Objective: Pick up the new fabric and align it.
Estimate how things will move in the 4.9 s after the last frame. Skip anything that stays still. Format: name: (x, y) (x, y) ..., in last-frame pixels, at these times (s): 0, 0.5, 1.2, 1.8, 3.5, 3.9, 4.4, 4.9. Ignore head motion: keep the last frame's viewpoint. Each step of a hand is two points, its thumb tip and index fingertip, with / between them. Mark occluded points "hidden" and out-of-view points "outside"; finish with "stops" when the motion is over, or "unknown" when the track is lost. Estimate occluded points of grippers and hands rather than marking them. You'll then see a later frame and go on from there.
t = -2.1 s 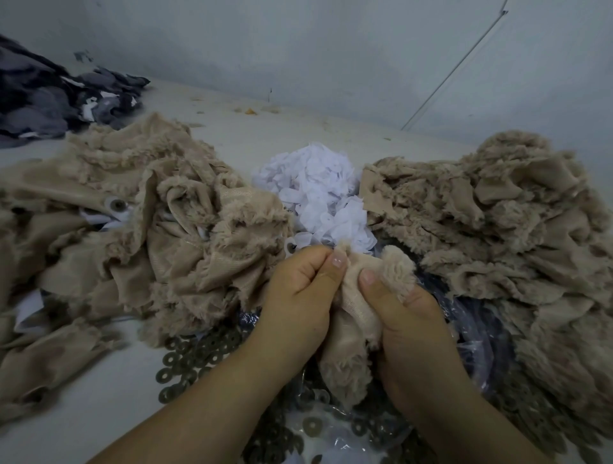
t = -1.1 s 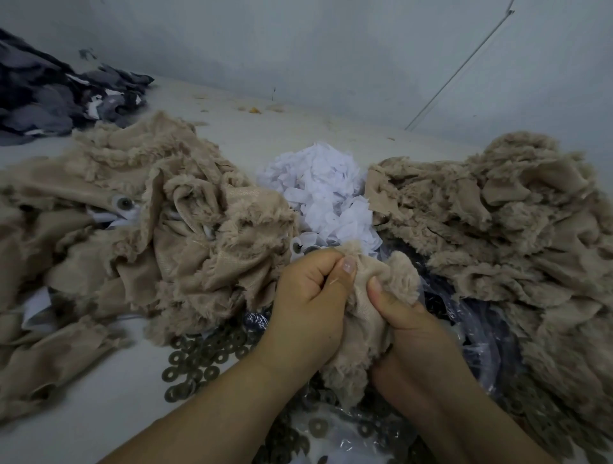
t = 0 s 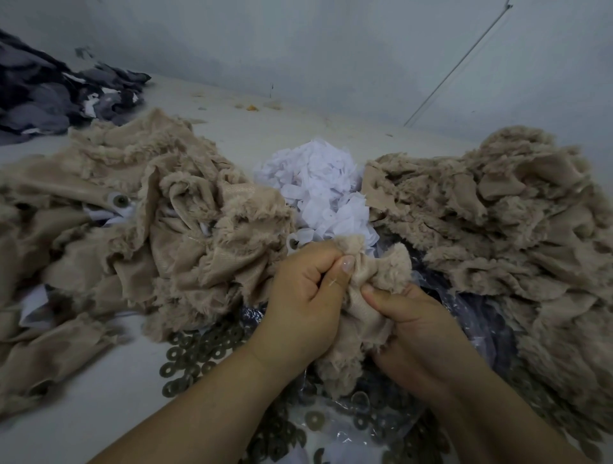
left hand: (346, 257)/(339, 291) (348, 258)/(343, 291) (349, 259)/(334, 295) (359, 259)/(345, 276) (343, 250)/(338, 274) (357, 290)/(350, 283) (332, 252)/(332, 274) (336, 248)/(323, 276)
right hand: (354, 281)/(326, 257) (355, 284)/(326, 259) (351, 290)/(324, 265) (363, 272)/(337, 257) unknown

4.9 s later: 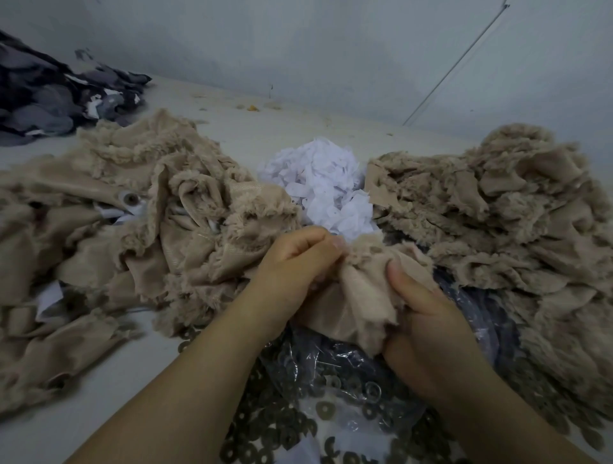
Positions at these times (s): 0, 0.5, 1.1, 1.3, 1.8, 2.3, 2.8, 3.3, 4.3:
tan furry fabric piece: (362, 292) (358, 289) (360, 296) (362, 296) (364, 296) (364, 309) (366, 316) (359, 325) (369, 316)
left hand: (344, 243)/(331, 271) (345, 245)/(353, 244) (361, 254)/(341, 280) (351, 246)/(346, 276) (364, 259)/(351, 277) (359, 251)/(346, 279) (359, 250)/(352, 280) (373, 266)/(347, 282) (371, 262)/(360, 277)
right hand: (385, 259)/(348, 251) (384, 267)/(351, 250) (375, 267)/(350, 257) (381, 267)/(355, 258) (379, 269)/(352, 265) (370, 272)/(348, 264) (369, 271)/(341, 266) (361, 273)/(342, 266) (378, 265)/(345, 268)

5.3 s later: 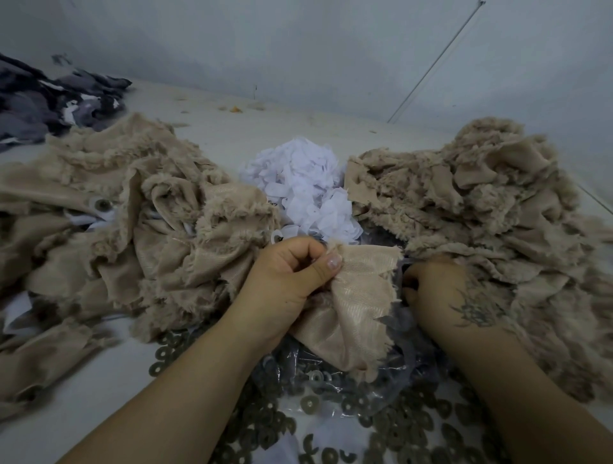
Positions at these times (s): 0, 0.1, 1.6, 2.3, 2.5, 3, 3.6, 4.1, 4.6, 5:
tan furry fabric piece: (356, 304) (355, 305) (358, 305) (355, 310) (358, 311) (349, 311) (323, 314) (335, 294) (338, 288) (329, 288)
small black safety eye stud: hidden hidden hidden hidden hidden (342, 274) (334, 278) (356, 258) (355, 260) (352, 263)
left hand: (340, 259)/(332, 275) (341, 260)/(333, 276) (350, 266)/(342, 280) (348, 273)/(332, 284) (354, 276)/(337, 287) (338, 267)/(331, 274) (307, 276)/(303, 280) (300, 365)/(290, 362) (341, 382)/(346, 384) (358, 373)/(373, 379)
right hand: (405, 282)/(404, 280) (407, 282)/(401, 284) (350, 283)/(343, 259) (352, 249)/(347, 266) (352, 262)/(374, 241) (350, 266)/(350, 247) (335, 280)/(331, 263) (356, 260)/(354, 245) (355, 264)/(353, 250) (350, 266)/(350, 252)

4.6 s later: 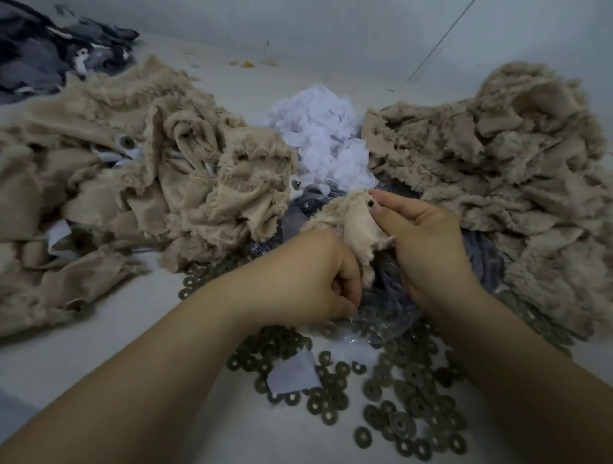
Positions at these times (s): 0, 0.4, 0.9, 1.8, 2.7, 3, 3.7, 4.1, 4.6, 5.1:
tan furry fabric piece: (352, 230) (344, 230) (361, 259) (357, 250) (357, 256) (358, 259) (358, 248) stops
left hand: (354, 308)/(359, 309) (369, 305)/(383, 311) (347, 216)/(356, 211) (355, 229)/(362, 205) (359, 227)/(354, 233) (360, 229)/(355, 233) (347, 220)/(357, 206) (337, 210)/(357, 214) (337, 214)/(353, 223) (347, 216)/(358, 205)
right hand: (370, 207)/(369, 193) (366, 209)/(367, 195) (359, 220)/(353, 204) (358, 218)/(356, 194) (358, 222)/(349, 212) (358, 223)/(348, 215) (361, 213)/(356, 201) stops

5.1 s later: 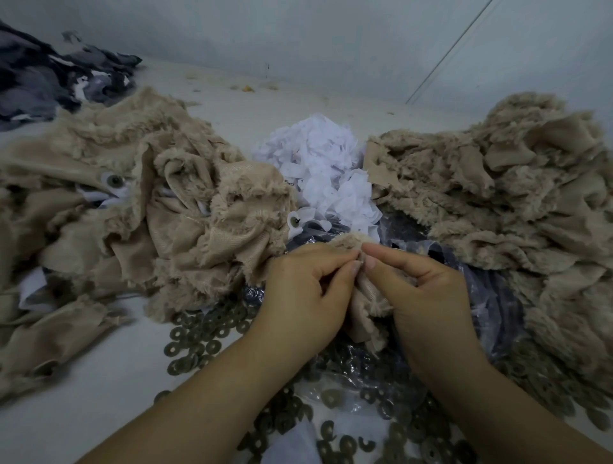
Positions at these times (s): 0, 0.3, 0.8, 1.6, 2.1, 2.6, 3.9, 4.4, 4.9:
tan furry fabric piece: (364, 298) (365, 301) (371, 303) (375, 302) (371, 304) (375, 303) (342, 250) (345, 246) (356, 280)
olive plastic washer: (359, 261) (362, 264) (365, 265) (371, 265) (358, 266) (358, 260) hidden hidden hidden
left hand: (352, 261)/(363, 249) (356, 268)/(360, 253) (360, 274)/(361, 276) (369, 271)/(367, 256) (360, 273)/(373, 255) (349, 263)/(359, 259) (397, 315)/(396, 303) (396, 309)/(385, 308) (386, 358)/(384, 346)
right hand: (367, 259)/(364, 242) (367, 262)/(357, 253) (372, 265)/(351, 260) (379, 252)/(352, 253) (366, 263)/(351, 254) (367, 260)/(358, 250) stops

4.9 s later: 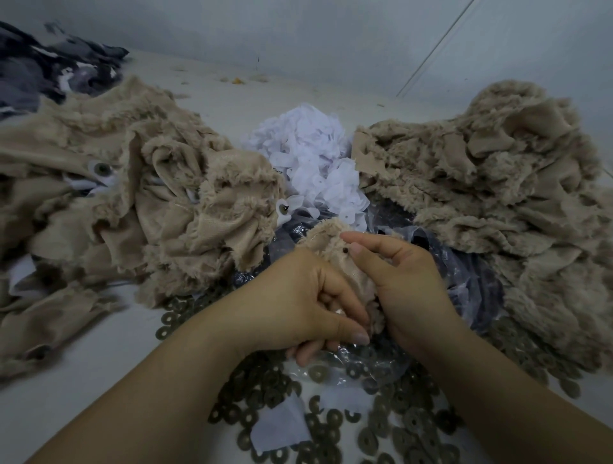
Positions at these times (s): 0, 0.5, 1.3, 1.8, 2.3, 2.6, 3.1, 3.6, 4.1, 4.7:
tan furry fabric piece: (343, 263) (337, 241) (351, 281) (356, 290) (357, 270) (354, 272) (359, 269) (360, 262) (353, 259) (354, 256)
small black safety eye stud: (346, 250) (342, 253) hidden hidden (360, 234) (360, 224) (354, 213) hidden hidden hidden
olive plastic washer: hidden hidden hidden hidden (359, 236) (359, 227) (354, 216) hidden hidden hidden
left hand: (369, 333)/(368, 322) (349, 285)/(360, 281) (340, 246)/(348, 241) (348, 258)/(349, 255) (342, 238)/(336, 219) (333, 244)/(334, 247) (334, 253)/(334, 251) (345, 250)/(340, 247) (330, 238)/(333, 251) (331, 236)/(329, 257)
right hand: (351, 245)/(343, 235) (348, 248)/(340, 239) (351, 244)/(337, 238) (351, 250)/(337, 240) (369, 230)/(345, 222) (352, 247)/(347, 217) (377, 220)/(366, 216) (359, 239)/(354, 218) (354, 238)/(352, 218) (350, 243)/(348, 219)

